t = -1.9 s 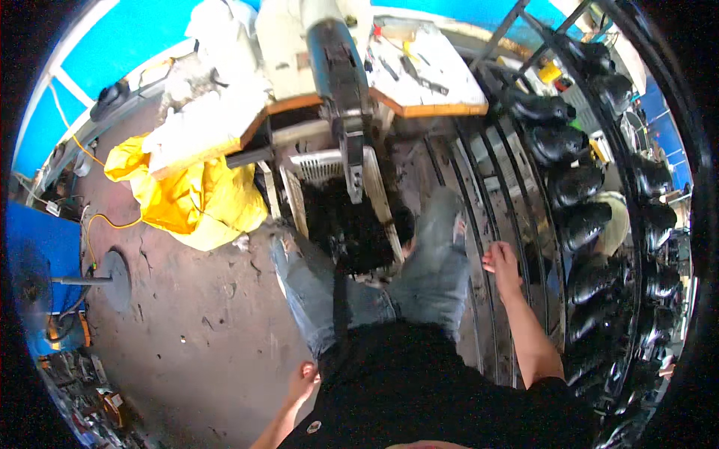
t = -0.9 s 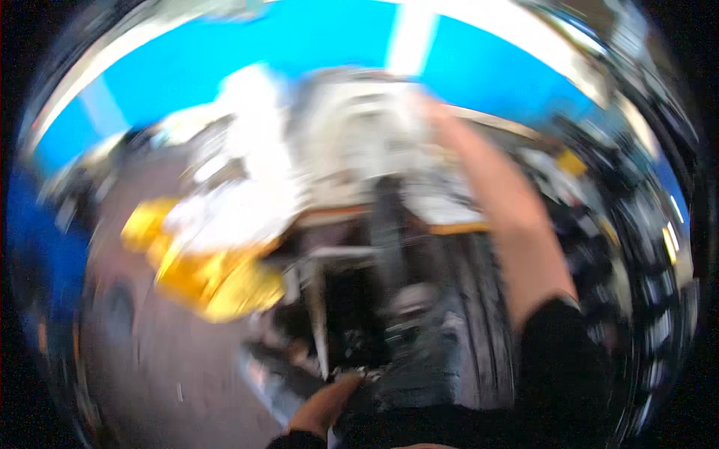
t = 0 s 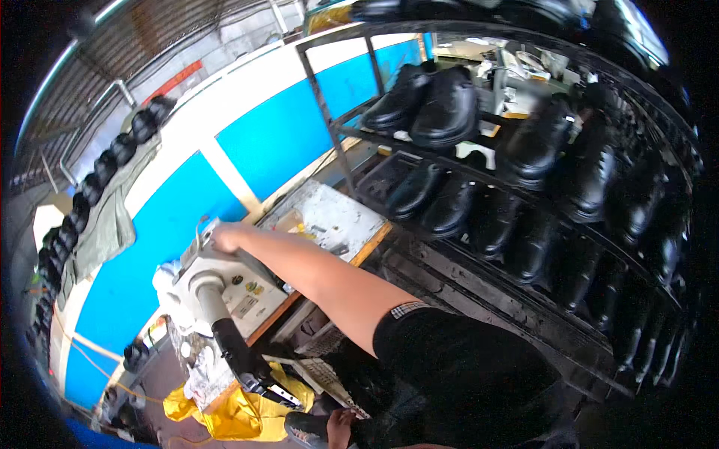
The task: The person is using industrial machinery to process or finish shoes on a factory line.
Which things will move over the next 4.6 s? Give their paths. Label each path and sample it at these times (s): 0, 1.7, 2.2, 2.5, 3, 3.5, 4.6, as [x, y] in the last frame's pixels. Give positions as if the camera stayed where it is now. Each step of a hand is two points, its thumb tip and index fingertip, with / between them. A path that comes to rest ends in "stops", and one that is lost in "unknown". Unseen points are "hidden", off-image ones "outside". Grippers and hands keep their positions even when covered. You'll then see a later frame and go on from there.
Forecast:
black leather shoe: [391, 10] hidden [356, 74] [396, 362] [393, 373] [353, 414] [393, 364]
left hand: [348, 421]/[348, 417] [366, 420]/[364, 416] [366, 415]/[361, 409] [341, 425]/[315, 409] [346, 428]/[306, 416] [347, 438]/[307, 428] [343, 426]/[301, 417]
right hand: [199, 279]/[197, 271] [263, 54]/[243, 36] [282, 187]/[291, 140] [399, 348]/[391, 319] [393, 341]/[385, 323] [335, 396]/[335, 383] [378, 322]/[370, 311]

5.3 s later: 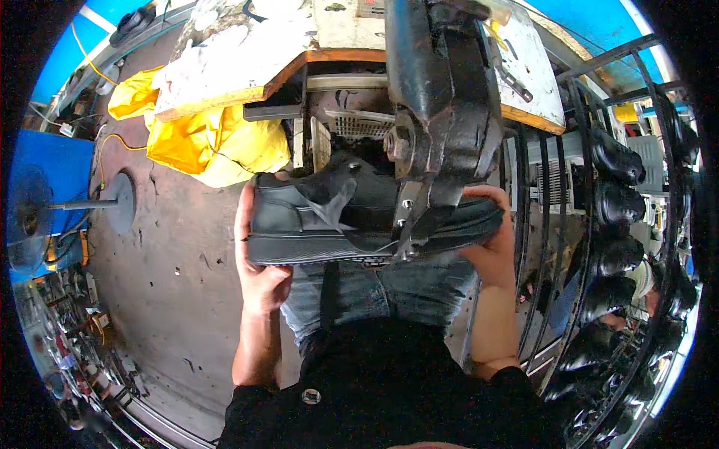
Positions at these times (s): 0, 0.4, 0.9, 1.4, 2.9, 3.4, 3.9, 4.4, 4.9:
black leather shoe: [354, 216] [347, 212] [386, 234] [389, 232] [460, 216] [332, 218] [390, 233] [388, 226] [400, 230]
left hand: [287, 271]/[251, 192] [276, 253]/[238, 195] [383, 266]/[379, 207] [398, 270]/[398, 214] [315, 238]/[315, 190] [215, 247]/[191, 208] [359, 269]/[368, 183] [383, 276]/[353, 210] [377, 267]/[360, 224]
right hand: [447, 253]/[472, 189] [414, 249]/[434, 191] [386, 263]/[404, 197] [388, 249]/[410, 189] [496, 254]/[561, 161] [404, 274]/[447, 175] [398, 272]/[420, 167] [399, 271]/[414, 202] [453, 271]/[441, 213]

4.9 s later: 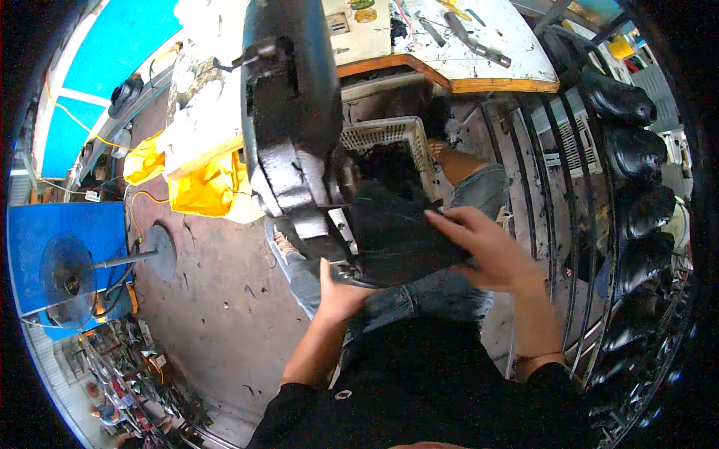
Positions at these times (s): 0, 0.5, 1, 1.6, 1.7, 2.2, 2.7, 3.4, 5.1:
black leather shoe: [399, 236] [386, 232] [405, 230] [376, 226] [373, 223] [402, 225] [464, 222] [462, 215] hidden
left hand: [386, 275]/[363, 237] [388, 283]/[350, 230] [387, 276]/[360, 235] [369, 266]/[338, 224] [372, 265]/[342, 225] [375, 266]/[339, 206] [379, 276]/[333, 204] [340, 249]/[312, 202] [407, 281]/[414, 256]
right hand: [463, 267]/[431, 211] [428, 267]/[420, 210] [481, 254]/[447, 208] [391, 254]/[388, 236] [395, 248]/[393, 236] [414, 269]/[413, 186] [577, 179]/[537, 154] [571, 161]/[522, 145] unknown

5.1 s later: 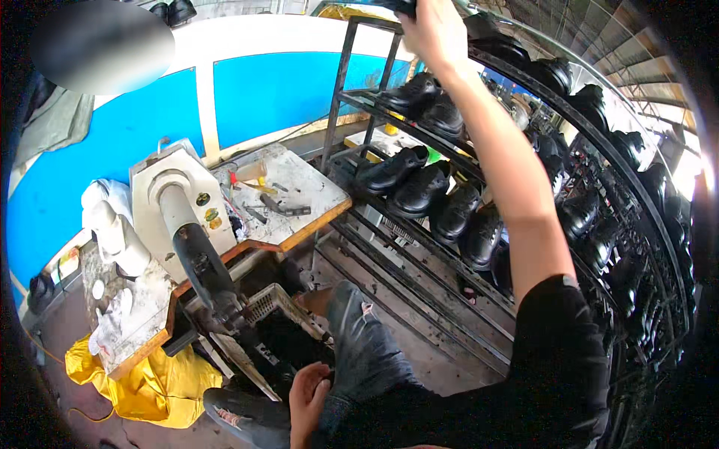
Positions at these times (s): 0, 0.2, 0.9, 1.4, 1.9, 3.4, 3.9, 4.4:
black leather shoe: hidden hidden [395, 197] [318, 336] [334, 321] [282, 363] [298, 352] [317, 318]
left hand: [327, 383]/[319, 365] [326, 382]/[319, 367] [326, 364]/[310, 339] [313, 382]/[254, 354] [308, 390]/[257, 367] [289, 382]/[263, 358] [297, 385]/[266, 360] [278, 385]/[254, 362]
right hand: [401, 7]/outside [405, 15]/outside [427, 255]/[455, 207] [381, 304]/[364, 287] [390, 279]/[379, 254] [300, 377]/[272, 342] [338, 375]/[302, 327] [368, 310]/[338, 261]

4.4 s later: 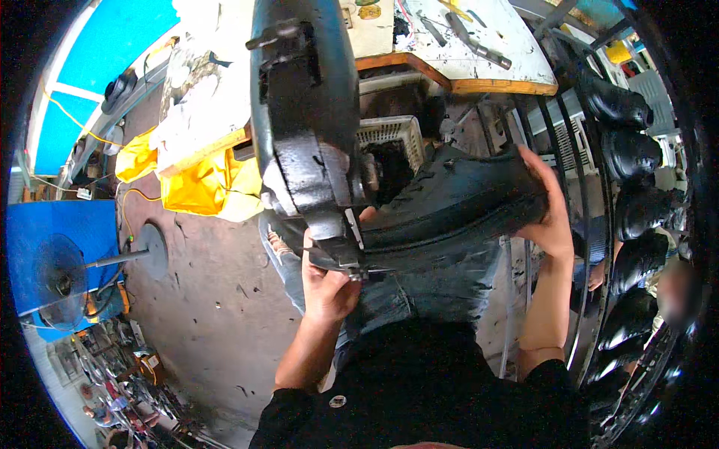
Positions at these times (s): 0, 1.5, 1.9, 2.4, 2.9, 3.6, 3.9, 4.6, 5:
black leather shoe: [455, 208] [377, 236] [410, 231] [602, 201] hidden hidden hidden hidden hidden
black leather shoe: hidden hidden hidden hidden hidden hidden hidden [433, 235] [447, 232]
left hand: [348, 271]/[336, 216] [373, 289]/[338, 217] [381, 282]/[340, 227] [387, 246]/[377, 209] [410, 264]/[415, 237] [435, 278]/[446, 254] [437, 268]/[449, 243] [393, 278]/[343, 197] [390, 285]/[323, 196]
right hand: [510, 235]/[523, 154] [390, 286]/[409, 181] [472, 257]/[479, 201] [614, 314]/[662, 280] unknown

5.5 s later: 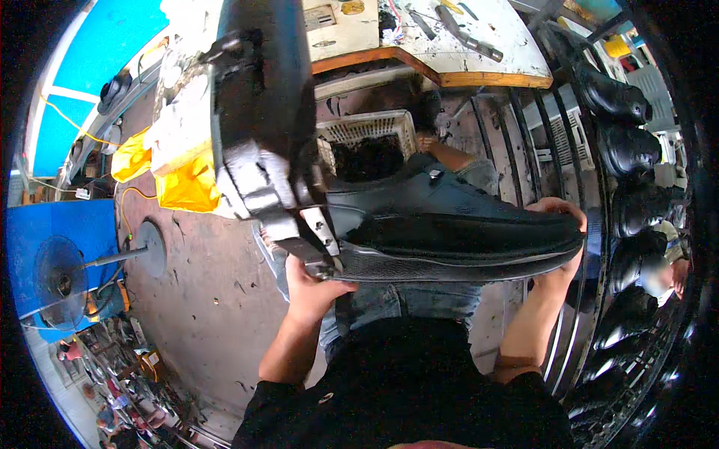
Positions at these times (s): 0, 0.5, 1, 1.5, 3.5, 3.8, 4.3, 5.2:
black leather shoe: [449, 224] [455, 232] [394, 226] [330, 228] [431, 206] [344, 238] [363, 242] [390, 227]
left hand: [362, 277]/[321, 228] [392, 287]/[345, 210] [311, 281]/[271, 208] [275, 264]/[241, 217] [304, 253]/[308, 217] [254, 262]/[254, 225] [339, 283]/[308, 208] [369, 277]/[341, 231]
right hand: [557, 240]/[562, 206] [563, 253]/[573, 212] [479, 257]/[503, 184] [413, 257]/[426, 188] [509, 247]/[537, 126] [428, 279]/[474, 155] [374, 276]/[384, 178] [463, 250]/[464, 204]

